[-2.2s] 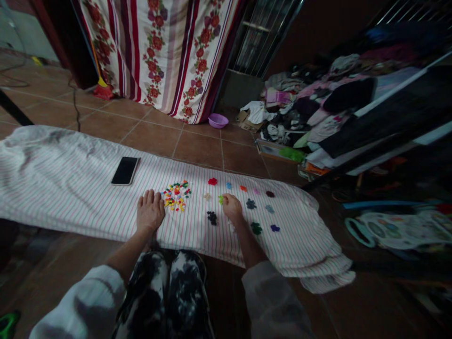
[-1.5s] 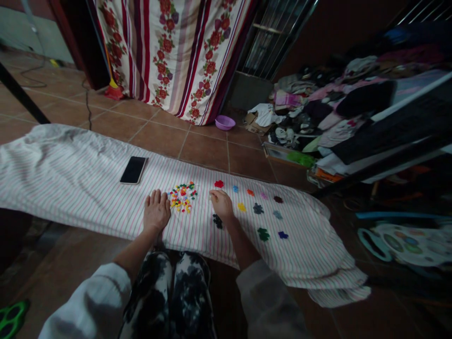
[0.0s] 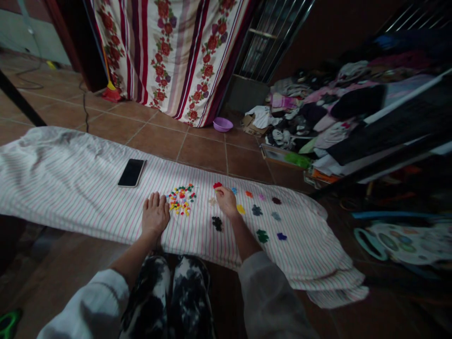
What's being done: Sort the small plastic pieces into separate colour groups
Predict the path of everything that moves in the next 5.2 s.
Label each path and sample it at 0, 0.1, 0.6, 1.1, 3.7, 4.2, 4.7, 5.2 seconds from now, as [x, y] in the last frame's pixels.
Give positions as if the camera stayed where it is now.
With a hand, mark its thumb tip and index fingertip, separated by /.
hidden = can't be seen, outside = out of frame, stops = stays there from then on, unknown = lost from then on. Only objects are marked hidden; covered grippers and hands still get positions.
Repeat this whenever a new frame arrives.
small lime green plastic piece: [215, 189] [221, 191] [225, 203] hidden hidden hidden hidden hidden
left hand: [168, 205]/[164, 197] [167, 205]/[164, 197] [168, 205]/[164, 197] [167, 205]/[164, 197] [160, 245]/[162, 228] [169, 241]/[161, 223] [174, 230]/[166, 215] [176, 224]/[168, 211]
right hand: [218, 193]/[214, 191] [225, 196]/[220, 194] [229, 204]/[224, 203] [218, 199]/[213, 198] [227, 239]/[224, 233] [221, 208]/[218, 205] [215, 201]/[211, 196] [216, 203]/[211, 198]

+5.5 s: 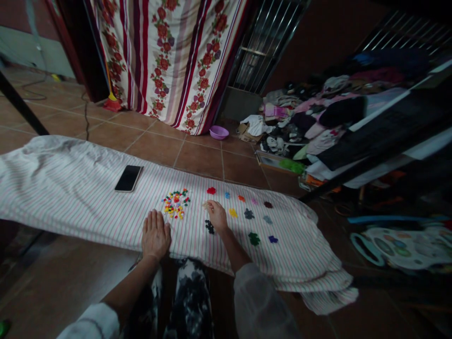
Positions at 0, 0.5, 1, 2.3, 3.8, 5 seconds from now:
left hand: [166, 224]/[159, 212] [166, 224]/[159, 213] [166, 224]/[160, 213] [166, 224]/[161, 213] [166, 224]/[161, 213] [182, 216]/[170, 199]
right hand: [210, 207]/[205, 203] [207, 207]/[203, 202] [202, 205]/[199, 200] [210, 200]/[206, 198] [190, 219]/[183, 214] [189, 216]/[186, 211]

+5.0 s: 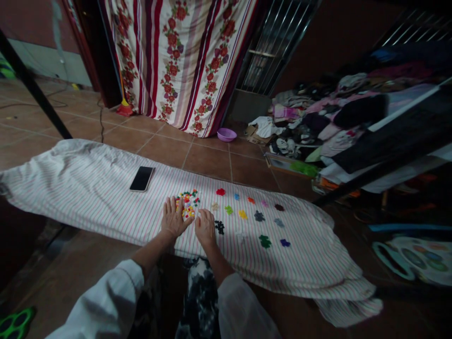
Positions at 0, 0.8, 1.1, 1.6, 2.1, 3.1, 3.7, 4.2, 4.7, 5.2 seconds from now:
left hand: [193, 217]/[181, 199] [204, 203]/[205, 194] [200, 201]/[202, 198] [195, 218]/[199, 210] [186, 204]/[191, 201] [192, 221]/[197, 210] [190, 219]/[196, 209] [189, 221]/[194, 209] [180, 219]/[181, 206] [171, 216]/[175, 207]

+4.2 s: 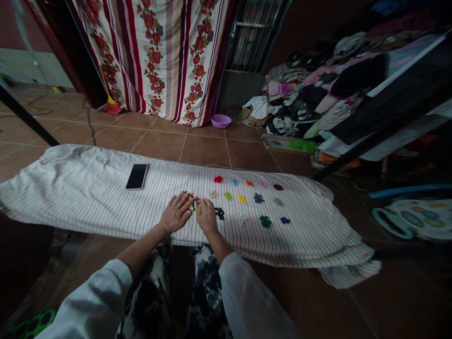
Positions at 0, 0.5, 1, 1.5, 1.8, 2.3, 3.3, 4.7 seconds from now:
small white plastic piece: hidden hidden hidden hidden [195, 213] [199, 212] [245, 220] hidden
left hand: [189, 212]/[193, 200] [179, 211]/[179, 199] [171, 210]/[173, 201] stops
right hand: [201, 207]/[196, 203] [202, 207]/[196, 203] [203, 206]/[198, 204] [198, 214]/[196, 212] [195, 215]/[194, 214] [201, 218]/[198, 216] [246, 226]/[245, 221] [217, 218]/[212, 214]

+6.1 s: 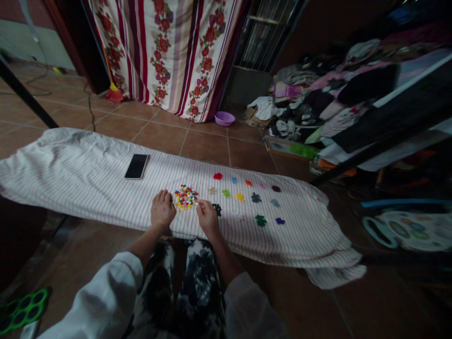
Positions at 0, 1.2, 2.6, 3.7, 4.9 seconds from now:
small white plastic piece: [198, 202] [241, 212] hidden hidden hidden
small white plastic piece: hidden hidden hidden [189, 195] [240, 207]
right hand: [200, 207]/[196, 203] [242, 216]/[239, 213] [226, 214]/[223, 210] [190, 203]/[187, 201] [241, 213]/[239, 209]

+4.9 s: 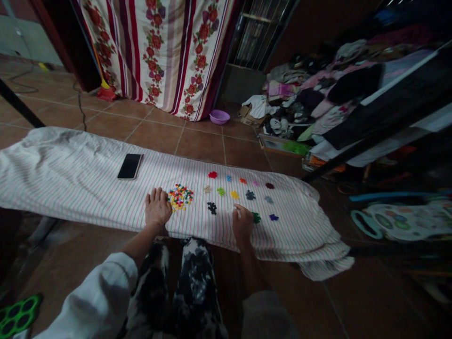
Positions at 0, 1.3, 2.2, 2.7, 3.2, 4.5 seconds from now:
small white plastic piece: hidden hidden hidden [189, 193] [196, 193] [234, 207]
right hand: [236, 210]/[234, 207] [218, 209]/[216, 206] [189, 198]/[187, 199] [190, 197]/[188, 197] [197, 196]/[195, 194] [236, 212]/[233, 207]

